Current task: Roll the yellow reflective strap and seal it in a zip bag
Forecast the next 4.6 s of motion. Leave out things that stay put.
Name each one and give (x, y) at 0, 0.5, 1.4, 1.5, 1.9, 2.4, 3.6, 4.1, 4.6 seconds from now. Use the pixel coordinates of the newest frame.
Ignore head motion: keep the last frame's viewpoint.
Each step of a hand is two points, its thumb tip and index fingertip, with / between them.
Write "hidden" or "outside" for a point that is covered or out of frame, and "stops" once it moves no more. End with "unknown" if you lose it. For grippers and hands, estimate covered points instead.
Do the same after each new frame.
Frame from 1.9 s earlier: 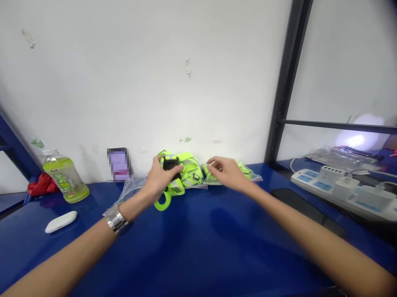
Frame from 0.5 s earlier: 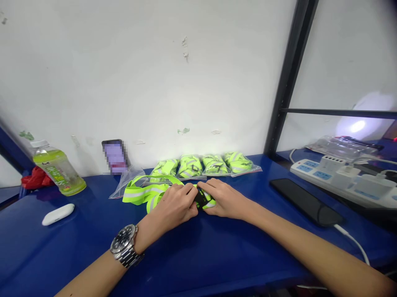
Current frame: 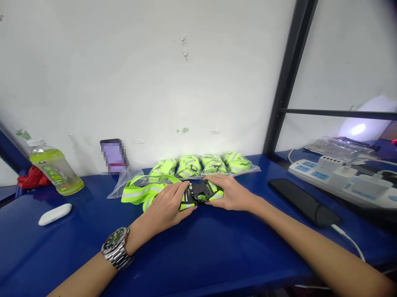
yellow reflective strap with black buckle: (174, 191) (176, 190) (186, 182) (187, 183) (187, 188) (186, 170) (186, 173) (180, 186) (181, 190)
left hand: (194, 207)/(192, 184) (177, 200)/(186, 183) (207, 202)/(209, 198) (204, 186)/(209, 190) (192, 165)/(195, 165) (185, 151)/(186, 147) (187, 171)/(188, 167) (181, 207)/(197, 197) unknown
right hand: (208, 203)/(201, 181) (208, 204)/(203, 178) (207, 179)/(208, 165) (207, 180)/(207, 165) (196, 188)/(193, 168) (201, 164)/(180, 172) (201, 170)/(199, 164) (199, 202)/(202, 205) (190, 230)/(204, 217)

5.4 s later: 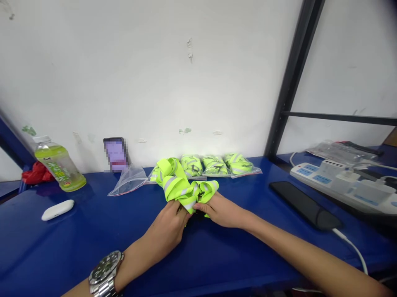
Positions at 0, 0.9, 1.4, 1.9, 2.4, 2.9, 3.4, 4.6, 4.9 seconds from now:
yellow reflective strap with black buckle: (184, 188) (185, 189) (183, 189) (180, 194) (177, 195) (179, 191) (186, 198) stops
left hand: (187, 212)/(192, 212) (190, 221)/(193, 216) (185, 218)/(186, 218) (178, 209)/(183, 213) (185, 236)/(179, 221) (183, 213)/(181, 217) (186, 195)/(182, 203) (176, 210)/(184, 199) (179, 209)/(183, 210)
right hand: (194, 203)/(193, 207) (199, 203)/(210, 209) (196, 219)/(199, 216) (194, 211)/(202, 218) (188, 214)/(199, 213) (193, 211)/(202, 215) (188, 201)/(212, 198) (193, 216)/(184, 195) (192, 205)/(196, 200)

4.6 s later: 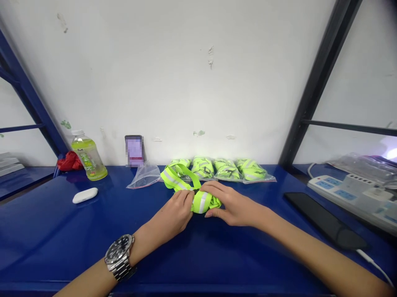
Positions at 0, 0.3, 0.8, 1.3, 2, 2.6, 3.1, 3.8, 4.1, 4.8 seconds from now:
yellow reflective strap with black buckle: (198, 196) (199, 199) (204, 201) (204, 202) (202, 200) (204, 196) (200, 207) (200, 206) (203, 205) (204, 187)
left hand: (189, 208)/(197, 198) (193, 207)/(195, 208) (200, 217)/(200, 193) (205, 227)/(208, 193) (204, 199)/(200, 201) (201, 193)/(194, 192) (199, 189)/(193, 188) (201, 231)/(201, 200) (191, 216)/(201, 198) (202, 194)/(208, 174)
right hand: (207, 214)/(199, 193) (205, 204)/(209, 200) (208, 198)/(219, 199) (211, 198)/(215, 202) (207, 209)/(214, 207) (205, 193)/(215, 198) (204, 194)/(206, 186) (198, 219)/(201, 191) (202, 226)/(201, 193) (205, 200)/(204, 176)

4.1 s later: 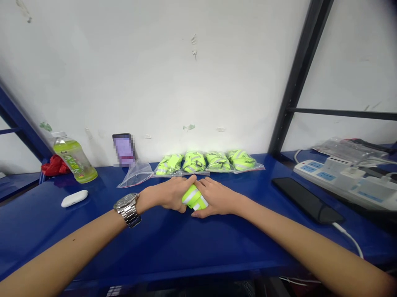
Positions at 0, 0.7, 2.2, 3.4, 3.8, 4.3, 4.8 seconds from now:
yellow reflective strap with black buckle: (194, 197) (194, 180) (205, 166) (202, 161) (205, 166) (205, 165) (208, 164)
left hand: (183, 209)/(192, 191) (191, 187)/(197, 167) (200, 156)/(202, 155) (200, 156)/(194, 146) (209, 164)/(207, 152) unknown
right hand: (194, 217)/(193, 187) (195, 193)/(194, 169) (218, 159)/(218, 151) (221, 146)/(200, 155) (210, 163)/(208, 160) (205, 163)/(203, 155) (206, 167)/(208, 153)

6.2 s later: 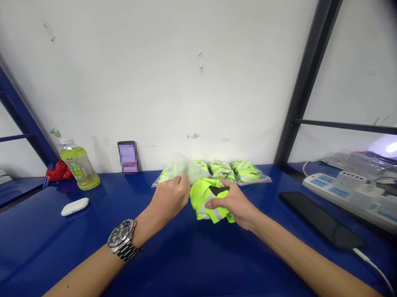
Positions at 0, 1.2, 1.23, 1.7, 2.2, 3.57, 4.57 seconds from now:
yellow reflective strap with black buckle: hidden (213, 208) (213, 208) (215, 207) hidden (216, 187) (209, 191)
clear zip bag: (181, 168) (170, 195) (170, 195) (169, 195) (189, 177) (187, 181) (184, 189)
left hand: (183, 187)/(184, 184) (197, 217)/(205, 194) (197, 217)/(205, 194) (202, 217)/(210, 189) (204, 202)/(203, 208) (213, 206)/(211, 212) (206, 201)/(205, 200)

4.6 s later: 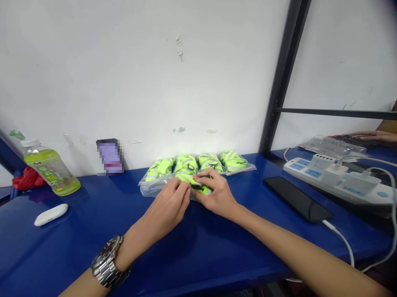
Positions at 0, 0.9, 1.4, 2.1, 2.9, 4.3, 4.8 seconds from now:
yellow reflective strap with black buckle: (192, 184) (201, 197) (190, 197) (190, 199) (172, 197) (164, 209) (168, 203)
clear zip bag: (163, 185) (163, 193) (151, 196) (153, 198) (160, 199) (162, 209) (167, 203)
left hand: (189, 194)/(189, 193) (199, 210)/(199, 185) (182, 215)/(187, 183) (185, 212)/(190, 170) (192, 206)/(203, 172) (201, 220)/(212, 184) (198, 192)/(194, 165)
right hand: (196, 191)/(193, 183) (197, 188)/(202, 181) (194, 200)/(190, 183) (196, 191)/(189, 194) (189, 194)/(192, 209) unknown

